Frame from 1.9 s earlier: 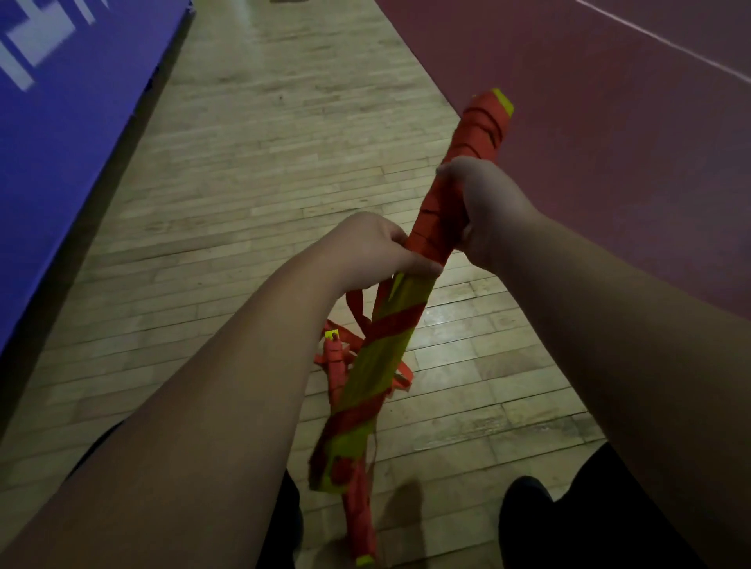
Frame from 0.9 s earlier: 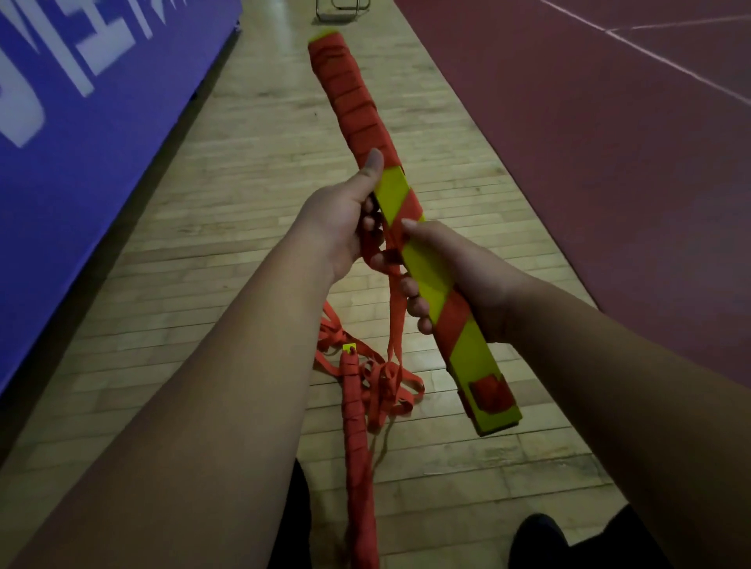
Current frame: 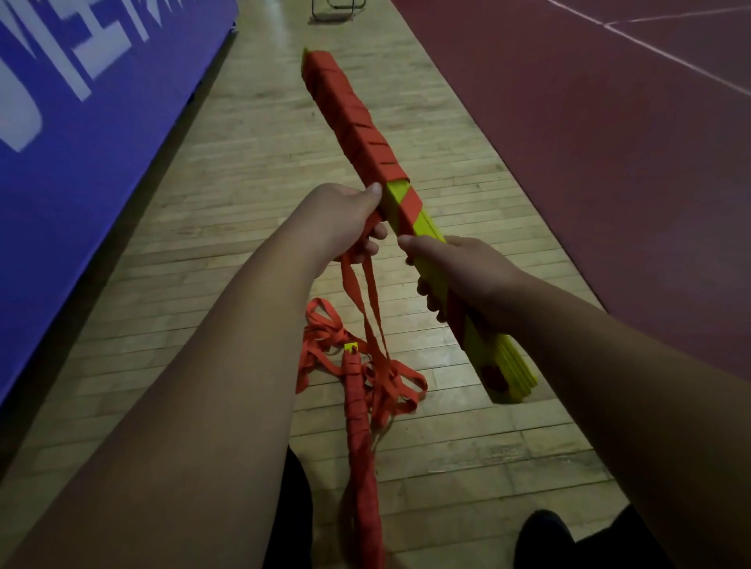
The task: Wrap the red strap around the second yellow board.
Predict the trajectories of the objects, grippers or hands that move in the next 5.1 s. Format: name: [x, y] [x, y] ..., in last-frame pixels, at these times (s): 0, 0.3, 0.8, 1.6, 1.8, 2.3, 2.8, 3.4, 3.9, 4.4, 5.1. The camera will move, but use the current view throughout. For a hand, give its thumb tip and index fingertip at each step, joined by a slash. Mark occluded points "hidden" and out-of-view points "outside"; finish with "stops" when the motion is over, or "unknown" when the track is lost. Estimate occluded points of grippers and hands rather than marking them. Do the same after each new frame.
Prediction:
yellow slat bundle with red wrapping: [415, 225] [398, 215] [397, 207] [398, 190] [398, 193] [400, 208] [394, 210] [395, 236] [443, 277] [445, 292] [464, 286]
long red strap: [354, 282] [353, 274] [353, 284] [352, 278] [346, 280] [363, 279] [349, 279] [361, 293] [382, 310] [383, 319] [403, 326]
left hand: [374, 184]/[385, 212] [370, 205]/[384, 218] [355, 244]/[382, 221] [386, 186]/[381, 203] [409, 189]/[387, 201] [412, 181]/[392, 205] [402, 172]/[382, 210] [401, 204]/[387, 230] [466, 260]/[449, 263] [472, 271]/[441, 282] [488, 291]/[475, 278]
right hand: [403, 234]/[408, 263] [409, 232]/[414, 244] [411, 231]/[424, 232] [394, 247]/[422, 255] [384, 258]/[416, 262] [395, 272]/[412, 247] [390, 268]/[413, 248] [381, 256]/[398, 267] [478, 160]/[454, 181] [481, 170]/[465, 199] [503, 150]/[484, 163]

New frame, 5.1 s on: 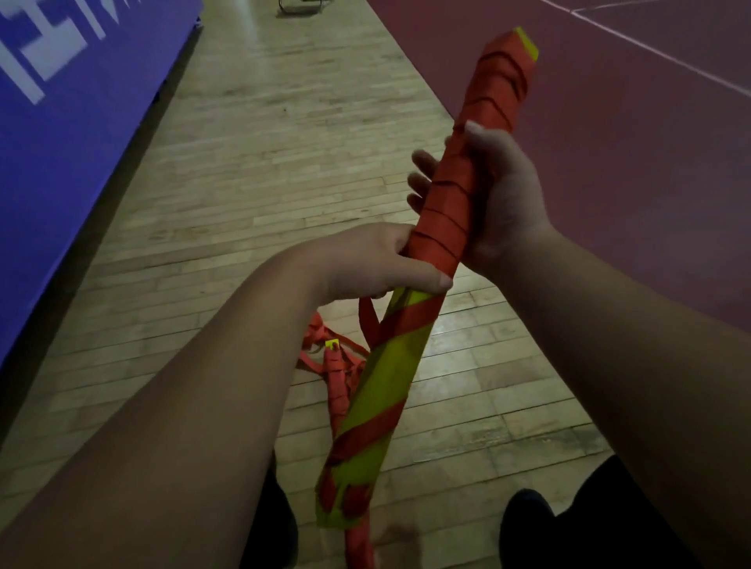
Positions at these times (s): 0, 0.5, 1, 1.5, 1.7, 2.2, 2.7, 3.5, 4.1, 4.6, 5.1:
yellow slat bundle with red wrapping: [427, 276] [426, 305] [420, 284] [431, 253] [427, 249] [424, 284] [434, 275] [436, 302] [425, 283] [426, 259] [425, 270]
long red strap: [368, 319] [354, 323] [377, 376] [360, 313] [364, 310] [360, 361] [366, 325] [373, 327] [355, 340] [364, 303] [349, 342]
left hand: [449, 279]/[437, 268] [450, 287]/[415, 297] [440, 299]/[397, 282] [441, 277]/[426, 266] [451, 261]/[434, 258] [452, 291]/[400, 289] [459, 283]/[435, 280] [465, 271]/[427, 292] [449, 299]/[404, 290] [451, 240]/[433, 252] [448, 296]/[400, 292]
right hand: [456, 138]/[440, 152] [444, 175]/[447, 188] [447, 177]/[455, 187] [459, 139]/[450, 154] [445, 138]/[433, 164] [443, 190]/[439, 208] [442, 155]/[441, 178] [438, 162]/[441, 187] [441, 186]/[464, 199] [454, 145]/[446, 159] [427, 193]/[432, 201]

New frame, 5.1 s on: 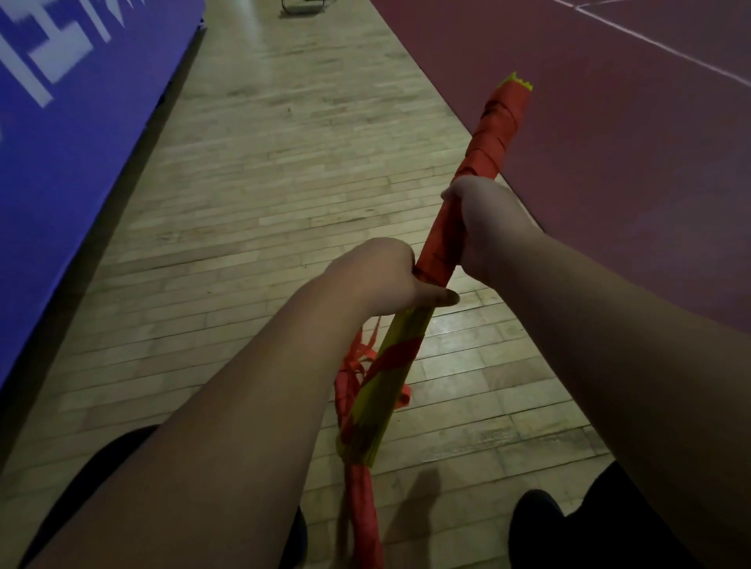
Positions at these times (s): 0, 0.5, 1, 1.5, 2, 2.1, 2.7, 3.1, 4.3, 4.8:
yellow slat bundle with red wrapping: [434, 270] [437, 265] [447, 277] [438, 273] [443, 259] [450, 256] [437, 268] [437, 269] [445, 275] [449, 257]
long red strap: [358, 343] [364, 336] [359, 324] [356, 332] [375, 315] [381, 315] [365, 324] [367, 327] [363, 353] [376, 313]
left hand: [457, 296]/[408, 292] [456, 292]/[427, 289] [466, 278]/[430, 295] [461, 305]/[426, 306] [464, 266]/[450, 267] [471, 265]/[456, 267] [459, 289]/[428, 291] [459, 289]/[434, 288] [459, 306]/[415, 299] [466, 254]/[456, 262]
right hand: [436, 193]/[440, 200] [422, 184]/[447, 191] [436, 170]/[438, 183] [427, 190]/[443, 198] [452, 150]/[445, 162] [453, 140]/[443, 157] [440, 176]/[444, 194] [444, 178]/[446, 197] [448, 185]/[485, 211] [477, 135]/[456, 163]

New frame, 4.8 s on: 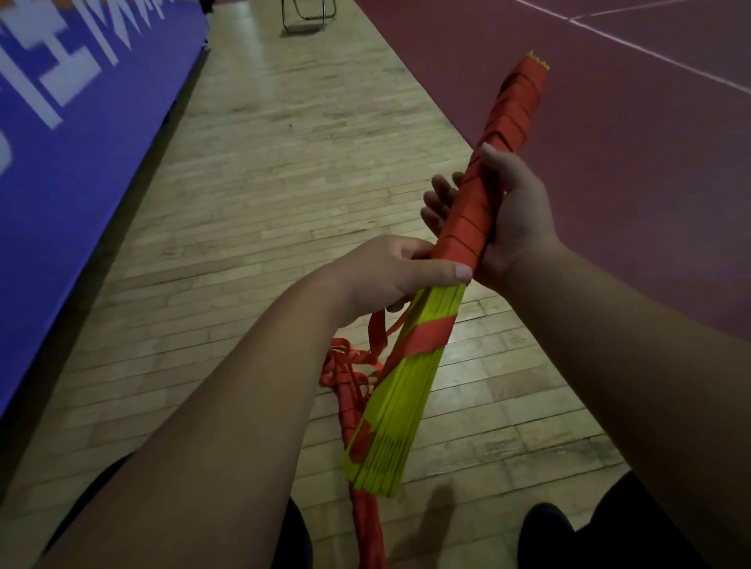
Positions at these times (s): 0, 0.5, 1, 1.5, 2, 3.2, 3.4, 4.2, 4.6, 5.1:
yellow slat bundle with red wrapping: [448, 272] [434, 284] [430, 275] [440, 278] [435, 276] [435, 295] [440, 279] [446, 259] [450, 256] [434, 251]
long red strap: [377, 328] [354, 346] [347, 353] [370, 338] [352, 346] [350, 341] [343, 351] [373, 335] [354, 344] [348, 356]
left hand: [464, 269]/[455, 277] [468, 310]/[423, 320] [442, 317]/[390, 314] [465, 288]/[437, 303] [447, 318]/[407, 319] [449, 288]/[406, 316] [443, 315]/[398, 324] [461, 282]/[443, 293] [452, 307]/[413, 319] [437, 321]/[391, 322]
right hand: [472, 154]/[453, 180] [426, 208]/[439, 216] [421, 228]/[472, 225] [430, 204]/[431, 214] [429, 235]/[458, 234] [430, 221]/[439, 231] [439, 242]/[445, 238] [447, 176]/[440, 187] [434, 207]/[442, 220] [410, 218]/[441, 224]

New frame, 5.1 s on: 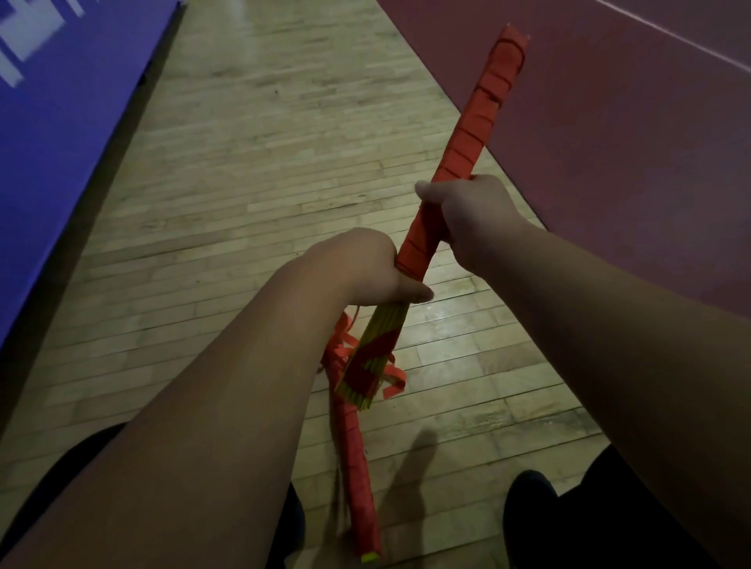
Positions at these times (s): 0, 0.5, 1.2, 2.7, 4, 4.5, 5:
yellow slat bundle with red wrapping: [432, 218] [445, 222] [438, 229] [445, 206] [474, 192] [481, 197] [486, 195]
long red strap: [341, 327] [354, 312] [339, 323] [347, 313] [371, 314] [371, 317] [359, 347]
left hand: [433, 291]/[386, 293] [454, 275]/[425, 283] [434, 293]/[380, 293] [452, 275]/[415, 283] [467, 265]/[454, 267] [470, 265]/[444, 280] [463, 307]/[413, 299]
right hand: [407, 182]/[439, 191] [432, 154]/[435, 165] [444, 199]/[449, 194] [429, 164]/[432, 171] [468, 126]/[458, 143] [467, 140]/[464, 158] [456, 167]/[479, 178]

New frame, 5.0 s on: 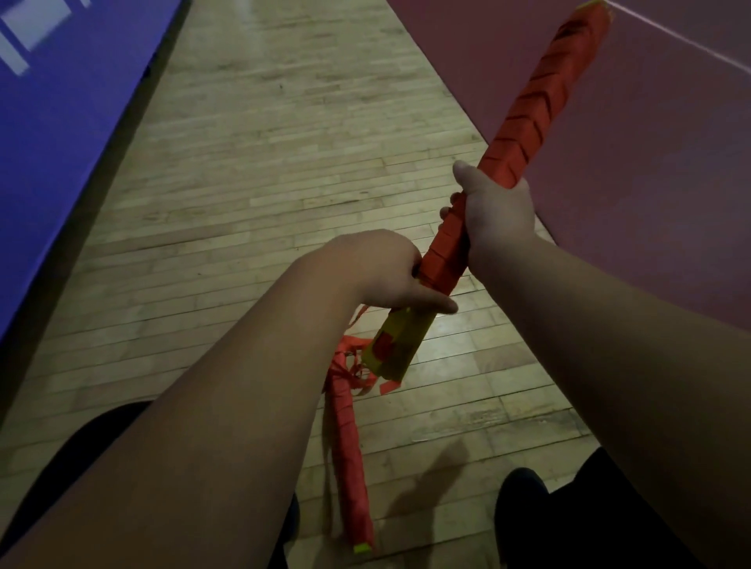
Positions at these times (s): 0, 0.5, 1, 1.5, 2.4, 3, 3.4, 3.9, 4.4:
yellow slat bundle with red wrapping: [483, 194] [472, 185] [480, 188] [466, 190] [453, 198] [460, 202] [464, 218] [478, 173] [476, 195]
long red strap: [354, 340] [353, 308] [363, 313] [383, 304] [346, 349] [355, 318] [356, 346] [372, 311] [349, 314]
left hand: [457, 303]/[409, 295] [471, 269]/[436, 279] [478, 265]/[438, 284] [471, 230]/[460, 261] [439, 287]/[395, 286] [462, 277]/[410, 292] [456, 305]/[397, 291] [472, 251]/[451, 263] [450, 281]/[405, 295]
right hand: [454, 165]/[477, 177] [448, 136]/[454, 151] [458, 151]/[472, 167] [469, 114]/[448, 145] [442, 163]/[460, 182] [441, 163]/[443, 186] [450, 171]/[466, 206] [480, 108]/[436, 130] [439, 162]/[445, 194]

